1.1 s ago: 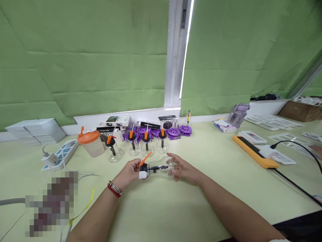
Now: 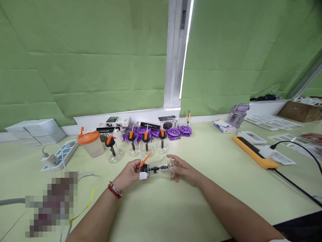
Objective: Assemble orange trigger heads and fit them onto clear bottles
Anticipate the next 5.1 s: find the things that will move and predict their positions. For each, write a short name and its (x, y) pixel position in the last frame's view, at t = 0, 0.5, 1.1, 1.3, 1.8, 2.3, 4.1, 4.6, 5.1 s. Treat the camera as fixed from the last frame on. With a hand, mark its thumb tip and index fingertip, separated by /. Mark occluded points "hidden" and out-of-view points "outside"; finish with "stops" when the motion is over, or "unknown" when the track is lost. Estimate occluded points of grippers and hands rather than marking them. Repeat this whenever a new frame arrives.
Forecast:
clear bottle with orange trigger head: (157, 169) (157, 169) (157, 170) (157, 170) (157, 170) (159, 170) (178, 140) stops
clear bottle body: (115, 154) (115, 154) (115, 154) (115, 154) (115, 154) (115, 154) hidden hidden (128, 151)
black pump cap with metal spout: (110, 143) (110, 143) (110, 143) (110, 143) (110, 143) (110, 143) hidden hidden (125, 140)
orange trigger lever: (109, 139) (109, 139) (109, 139) (109, 139) (109, 139) (109, 139) hidden hidden (124, 137)
black pump tube: (113, 152) (113, 152) (113, 152) (113, 152) (113, 152) (113, 152) hidden hidden (127, 149)
right hand: (173, 167)/(167, 156) (172, 172)/(167, 155) (171, 167)/(167, 161) (171, 166)/(167, 163) (170, 166)/(166, 162) (164, 180)/(161, 160) (175, 148)/(177, 139) (173, 150)/(176, 140) (172, 152)/(179, 136)

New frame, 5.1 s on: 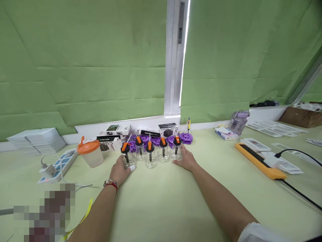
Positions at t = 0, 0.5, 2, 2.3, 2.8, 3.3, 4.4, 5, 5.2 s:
clear bottle body: (128, 161) (126, 162) hidden (140, 225) (138, 213) (137, 210) (140, 192) (151, 191) (153, 189)
black pump cap with metal spout: (125, 149) (123, 151) (140, 203) (139, 188) (138, 183) (137, 181) (124, 179) (132, 190) (132, 190)
orange trigger lever: (125, 146) (122, 148) hidden (150, 184) (148, 182) (146, 180) (132, 168) (137, 172) (136, 170)
black pump tube: (127, 159) (125, 161) hidden (139, 217) (138, 209) (137, 207) (138, 191) (151, 190) (152, 188)
right hand: (174, 161)/(180, 144) (173, 161)/(183, 144) (168, 175)/(170, 183) (166, 172)/(169, 176) (157, 169)/(161, 171) (157, 168)/(160, 173) (158, 174)/(157, 170) (154, 206)/(154, 177) (160, 186)/(158, 168)

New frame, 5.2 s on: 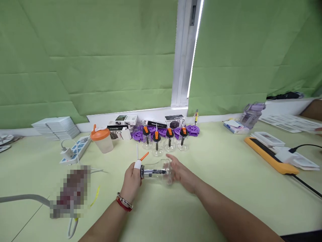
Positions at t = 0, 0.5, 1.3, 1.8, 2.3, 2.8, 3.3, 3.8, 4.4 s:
clear bottle body: (160, 173) (159, 171) (167, 173) (205, 148) (206, 151) stops
black pump cap with metal spout: (141, 172) (140, 171) (141, 172) (142, 171) (143, 172) (150, 180) (153, 168) (154, 177) (152, 172)
orange trigger lever: (144, 156) (143, 156) (144, 158) (143, 156) (146, 158) (154, 163) (155, 187) (159, 194) (157, 188)
black pump tube: (158, 172) (157, 171) (156, 170) (158, 165) (160, 168) (163, 180) (168, 170) (166, 177) (165, 172)
left hand: (140, 161)/(141, 171) (139, 160)/(140, 170) (141, 161)/(141, 172) (144, 163)/(144, 171) (147, 165)/(144, 172) (152, 166)/(151, 179) (157, 179)/(153, 166) (159, 177)/(156, 179) (160, 172)/(153, 165)
right hand: (167, 171)/(165, 156) (164, 185)/(161, 160) (177, 179)/(172, 182) (202, 155)/(213, 150) (201, 159)/(214, 149) (172, 185)/(160, 179) (171, 170)/(167, 171) (169, 177)/(166, 170) (167, 173)/(164, 167)

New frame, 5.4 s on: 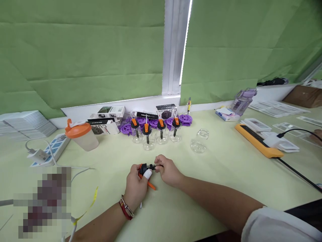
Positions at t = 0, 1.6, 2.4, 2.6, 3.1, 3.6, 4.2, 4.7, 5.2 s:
black pump cap with metal spout: (143, 169) hidden (132, 171) stops
orange trigger lever: (150, 185) hidden (129, 177) stops
black pump tube: (155, 166) (162, 167) (174, 158) (174, 157) (174, 157) (172, 157) stops
right hand: (157, 169)/(154, 166) (163, 167)/(161, 167) (176, 157)/(174, 158) (176, 158)/(174, 158) (176, 157)/(174, 157) (172, 159)/(171, 158) stops

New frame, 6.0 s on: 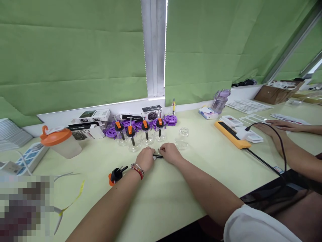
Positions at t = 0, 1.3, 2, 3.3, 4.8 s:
black pump cap with metal spout: (117, 175) (117, 175) (117, 176) (125, 185) (115, 171)
orange trigger lever: (111, 180) (111, 180) (120, 186) (114, 186) (103, 182)
left hand: (153, 157)/(155, 157) (153, 159)/(155, 158) (120, 167)/(115, 169) (126, 190)/(133, 174) (115, 177)/(118, 168)
right hand: (161, 151)/(160, 153) (159, 152)/(160, 155) (159, 147)/(159, 151) (128, 194)/(127, 177) (122, 176)/(125, 183)

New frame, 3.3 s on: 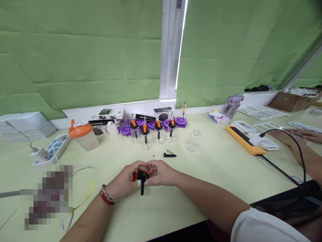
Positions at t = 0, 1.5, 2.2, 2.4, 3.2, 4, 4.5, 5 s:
black pump cap with metal spout: (142, 176) (132, 164) (143, 148) (144, 144) (132, 149) (105, 155) (103, 156) (103, 156)
orange trigger lever: (136, 175) (125, 171) (123, 169) (126, 160) (125, 166) stops
left hand: (142, 182)/(148, 168) (131, 169)/(133, 162) (128, 162)/(126, 161) (129, 160)/(128, 160) (126, 157)/(127, 147) (103, 163)/(103, 161) (131, 141)/(134, 126) (130, 130)/(131, 123)
right hand: (145, 185)/(142, 170) (138, 169)/(141, 176) (147, 155)/(148, 158) (149, 152)/(150, 154) (139, 154)/(140, 157) (154, 158)/(153, 159) (158, 158)/(157, 158) (160, 155)/(159, 155)

